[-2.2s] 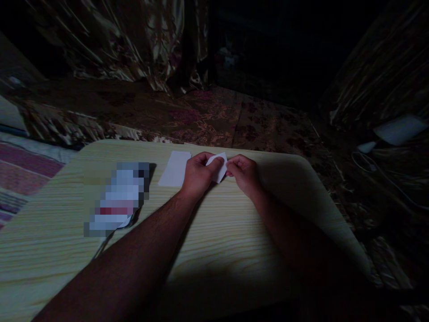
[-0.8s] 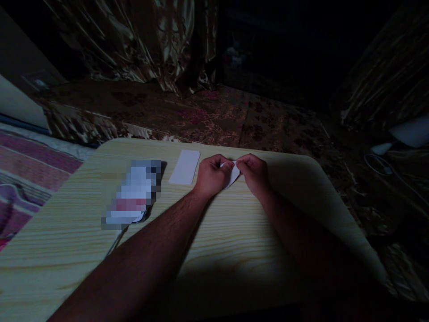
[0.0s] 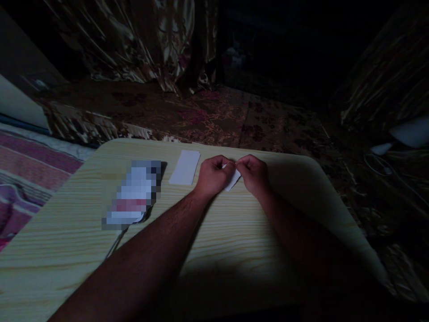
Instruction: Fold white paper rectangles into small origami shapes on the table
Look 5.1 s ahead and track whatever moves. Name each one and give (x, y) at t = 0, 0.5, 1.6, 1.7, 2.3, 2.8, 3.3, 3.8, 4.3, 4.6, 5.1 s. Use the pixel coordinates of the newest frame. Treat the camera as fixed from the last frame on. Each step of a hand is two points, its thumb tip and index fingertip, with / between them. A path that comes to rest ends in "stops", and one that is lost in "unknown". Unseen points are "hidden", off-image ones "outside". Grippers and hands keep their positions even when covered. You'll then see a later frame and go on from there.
folded white paper: (233, 178) (231, 181) (231, 167) (233, 169) (234, 173) (235, 174) (235, 173) (231, 166) stops
left hand: (234, 164)/(233, 168) (231, 166)/(231, 169) (226, 157)/(226, 160) (227, 159)/(227, 162) (230, 162)/(230, 166) (232, 163)/(232, 166) (231, 162)/(230, 165) (226, 157)/(225, 160) (228, 157)/(228, 153) (226, 160)/(227, 152) (230, 162)/(231, 155)
right hand: (239, 164)/(237, 166) (236, 166)/(235, 169) (241, 160)/(237, 161) (240, 160)/(237, 161) (240, 162)/(238, 163) (240, 162)/(238, 162) (239, 162)/(237, 163) (237, 165)/(236, 155) (237, 165)/(240, 155) (238, 163)/(241, 159) (236, 164)/(235, 154)

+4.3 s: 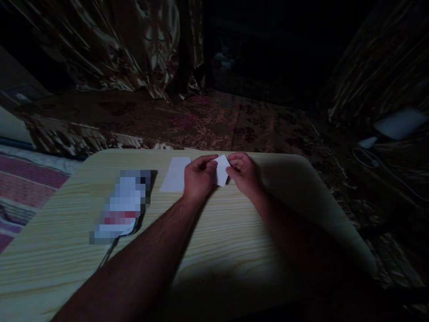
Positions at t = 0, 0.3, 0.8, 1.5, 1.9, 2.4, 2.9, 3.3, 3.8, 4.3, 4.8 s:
folded white paper: (222, 169) (222, 169) (224, 170) (226, 170) (225, 175) (225, 178) (226, 175) (222, 171) (223, 179) (224, 179) (223, 183)
left hand: (217, 162)/(218, 157) (217, 165)/(217, 157) (220, 167)/(221, 159) (221, 169)/(223, 162) (223, 167)/(223, 162) (223, 168)/(223, 168) (228, 170)/(223, 163) (221, 165)/(218, 161) (223, 165)/(223, 167) stops
right hand: (228, 168)/(230, 158) (229, 167)/(231, 162) (226, 168)/(225, 158) (232, 162)/(230, 156) (232, 165)/(229, 160) (236, 166)/(233, 167) (230, 167)/(233, 158) (225, 168)/(228, 169) (227, 172)/(229, 173) (227, 170)/(229, 172) (226, 174)/(228, 175)

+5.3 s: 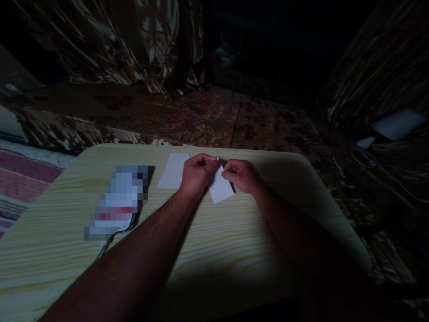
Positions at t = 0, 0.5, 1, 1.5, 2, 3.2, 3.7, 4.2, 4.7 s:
folded white paper: (221, 183) (220, 182) (221, 182) (221, 188) (222, 183) (224, 166) stops
right hand: (224, 174)/(226, 175) (224, 173)/(226, 174) (225, 173)/(227, 175) (224, 177)/(227, 178) (225, 173)/(228, 175) (232, 159)/(232, 162) (230, 159)/(231, 163) stops

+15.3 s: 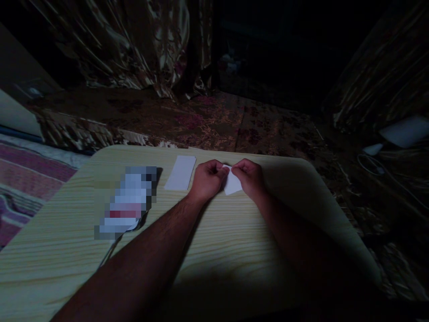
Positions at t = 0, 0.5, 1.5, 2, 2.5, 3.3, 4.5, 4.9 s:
folded white paper: (231, 181) (232, 180) (230, 175) (230, 176) (233, 176) (229, 169) (229, 163) (226, 160)
left hand: (230, 168)/(226, 172) (230, 170)/(227, 174) (231, 166)/(227, 171) (233, 169)/(228, 172) (232, 169)/(228, 173) (225, 164)/(223, 161) (223, 161)/(223, 165) (218, 160)/(216, 160)
right hand: (232, 168)/(234, 171) (234, 167)/(235, 170) (234, 166)/(235, 165) (233, 166)/(232, 168) (241, 161)/(236, 162) (233, 166)/(234, 168) stops

